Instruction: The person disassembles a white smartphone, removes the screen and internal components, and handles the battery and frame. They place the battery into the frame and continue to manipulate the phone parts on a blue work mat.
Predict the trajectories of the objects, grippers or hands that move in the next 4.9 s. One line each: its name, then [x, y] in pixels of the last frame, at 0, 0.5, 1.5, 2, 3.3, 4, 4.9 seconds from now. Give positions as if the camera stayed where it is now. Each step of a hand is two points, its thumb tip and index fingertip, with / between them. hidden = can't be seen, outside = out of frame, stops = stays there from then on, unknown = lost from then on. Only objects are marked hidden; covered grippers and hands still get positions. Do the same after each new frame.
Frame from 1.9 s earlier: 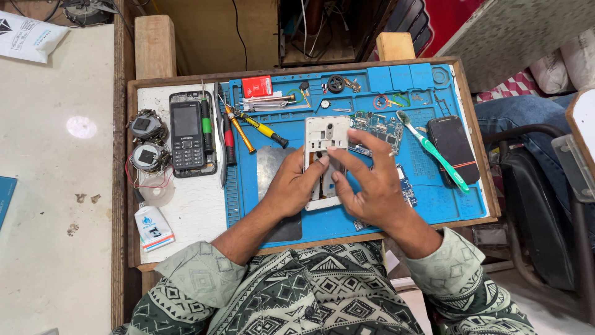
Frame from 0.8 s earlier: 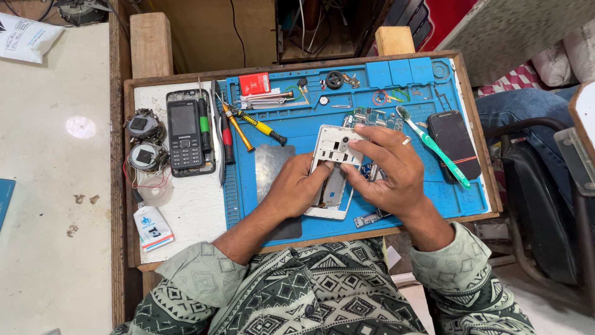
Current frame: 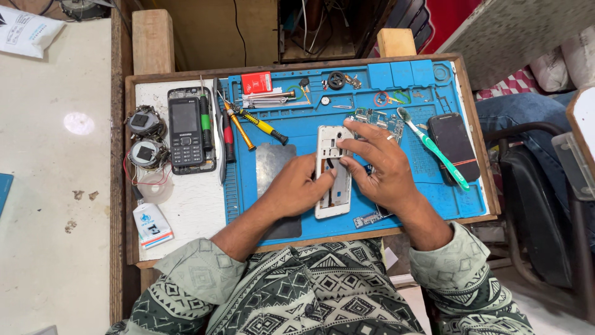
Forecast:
left hand: [333, 171]/[333, 173] [339, 189]/[336, 135] [343, 195]/[338, 129] [331, 192]/[343, 139] [323, 150]/[341, 151] [326, 150]/[352, 151] [329, 153]/[332, 119]
right hand: [341, 161]/[342, 143] [342, 159]/[343, 140] [337, 163]/[346, 135] [337, 161]/[341, 133] [342, 161]/[344, 129] [373, 140]/[360, 145] [364, 158]/[359, 131]

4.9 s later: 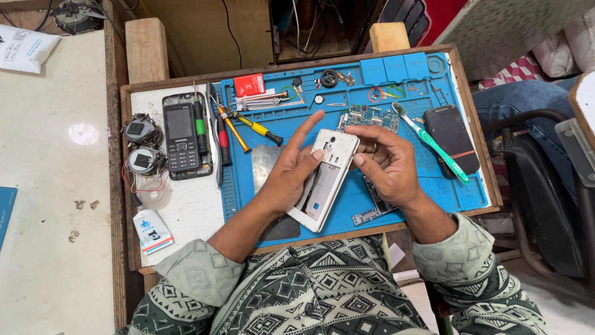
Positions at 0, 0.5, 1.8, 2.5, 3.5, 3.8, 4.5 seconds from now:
left hand: [322, 153]/[323, 119] [346, 200]/[333, 125] [343, 196]/[338, 125] [342, 197]/[337, 125] [342, 193]/[333, 123] stops
right hand: [356, 157]/[350, 130] [351, 157]/[345, 131] [353, 156]/[344, 135] [352, 156]/[345, 135] [351, 157]/[350, 152] [350, 157]/[350, 143] [352, 157]/[348, 134]

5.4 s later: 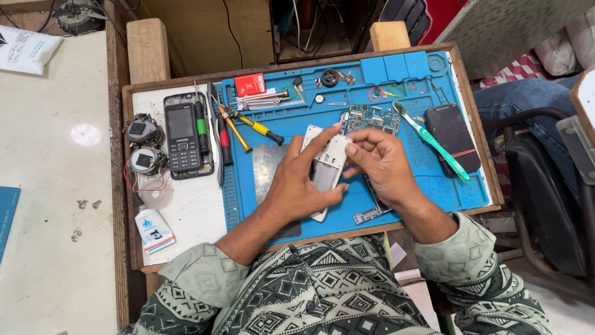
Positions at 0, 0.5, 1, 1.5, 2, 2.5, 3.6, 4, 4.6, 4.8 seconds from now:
white smartphone with open back frame: [324, 173] [319, 171] [295, 141] [312, 133] [319, 134] [333, 146] [332, 161] [328, 155] [345, 174] [352, 173]
left hand: [342, 192]/[335, 125] [312, 143]/[313, 124] [272, 125]/[267, 109] [271, 125]/[302, 135] [288, 130]/[298, 122] [310, 154]/[311, 138] [325, 167]/[329, 153] [323, 171]/[319, 149] [342, 191]/[338, 172] [337, 191]/[338, 170]
right hand: [350, 148]/[345, 140] [344, 154]/[342, 159] [336, 166]/[339, 178] [358, 132]/[362, 142] [338, 154]/[341, 144] [359, 149]/[360, 142] [343, 164]/[351, 151] [354, 155]/[358, 141] [355, 177]/[363, 167] [364, 174]/[371, 166]

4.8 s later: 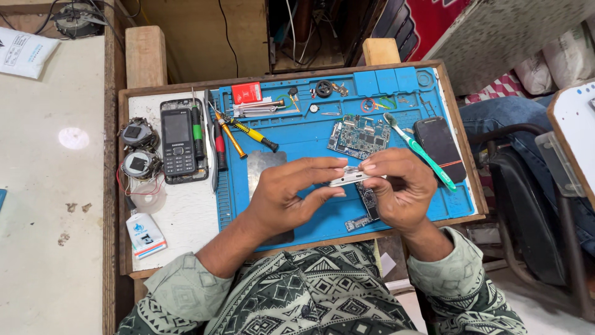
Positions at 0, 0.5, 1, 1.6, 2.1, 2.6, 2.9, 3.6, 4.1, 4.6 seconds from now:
white smartphone with open back frame: [353, 176] [352, 177] [355, 184] [356, 162] [352, 169] [351, 159] [348, 158] [341, 163] [342, 154] [355, 160]
left hand: [338, 193]/[340, 172] [341, 188]/[343, 175] [347, 194]/[350, 178] [333, 176]/[336, 159] [337, 181]/[340, 168] [328, 171]/[329, 154] [323, 164]/[324, 155] [332, 174]/[333, 158] [324, 165]/[324, 151] [327, 169]/[327, 154]
right hand: [364, 177]/[371, 170] [354, 183]/[362, 170] [353, 186]/[362, 173] [363, 166]/[371, 151] [354, 175]/[360, 165] [372, 162]/[378, 153] [369, 161]/[374, 150] [354, 164]/[363, 155] [359, 156]/[362, 147] [346, 167]/[349, 157]

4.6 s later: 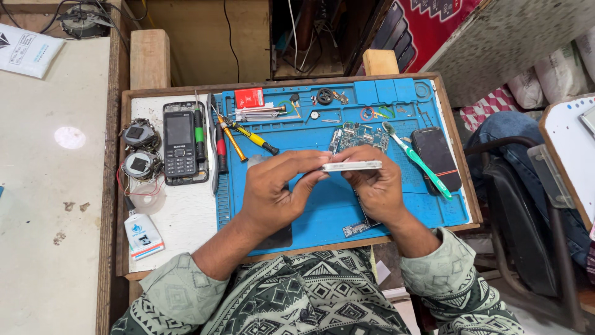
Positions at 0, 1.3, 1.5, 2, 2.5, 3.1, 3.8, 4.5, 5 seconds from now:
white smartphone with open back frame: [351, 166] [343, 172] [342, 168] [344, 164] [348, 181] [345, 191] [322, 157] [309, 147] [293, 165]
left hand: [324, 174]/[324, 160] [327, 184]/[331, 171] [326, 178]/[326, 161] [324, 176]/[326, 162] [336, 191]/[337, 178] [339, 198]/[340, 192] [294, 142]/[296, 130] [278, 144]/[305, 131] [262, 137]/[317, 141]
right hand: [343, 172]/[346, 162] [350, 175]/[358, 166] [358, 170]/[365, 161] [357, 178]/[364, 155] [355, 184]/[362, 172] [348, 194]/[356, 185] [341, 171]/[337, 160] [319, 194]/[323, 168] [305, 210]/[304, 196]

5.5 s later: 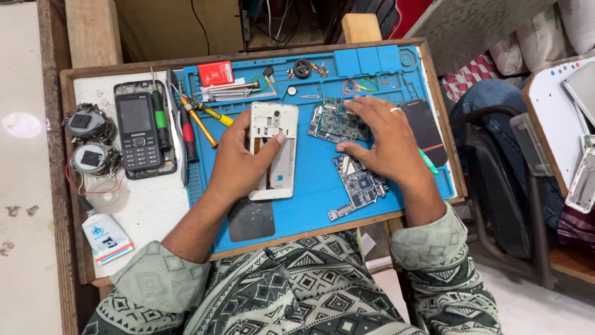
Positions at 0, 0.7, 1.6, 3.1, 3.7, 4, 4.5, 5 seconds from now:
white smartphone with open back frame: [272, 151] [294, 156] [301, 152] [297, 84] stops
black Samsung keypad phone: [138, 130] [138, 130] [138, 130] [147, 131] [148, 119] [125, 106] [306, 148] [307, 153]
large green circuit board: [341, 122] [343, 136] [351, 119] stops
left hand: [283, 140]/[277, 116] [293, 155]/[285, 107] [296, 150]/[297, 119] [165, 132]/[145, 103] [162, 133]/[139, 86] [134, 116]/[107, 64] [294, 147]/[280, 99] [303, 163]/[286, 111]
right hand: [338, 148]/[348, 105] [339, 151]/[351, 115] [345, 160]/[350, 118] [346, 199]/[344, 182] [345, 198]/[344, 181] [348, 199]/[347, 182] [317, 181]/[317, 138] [324, 168]/[317, 141]

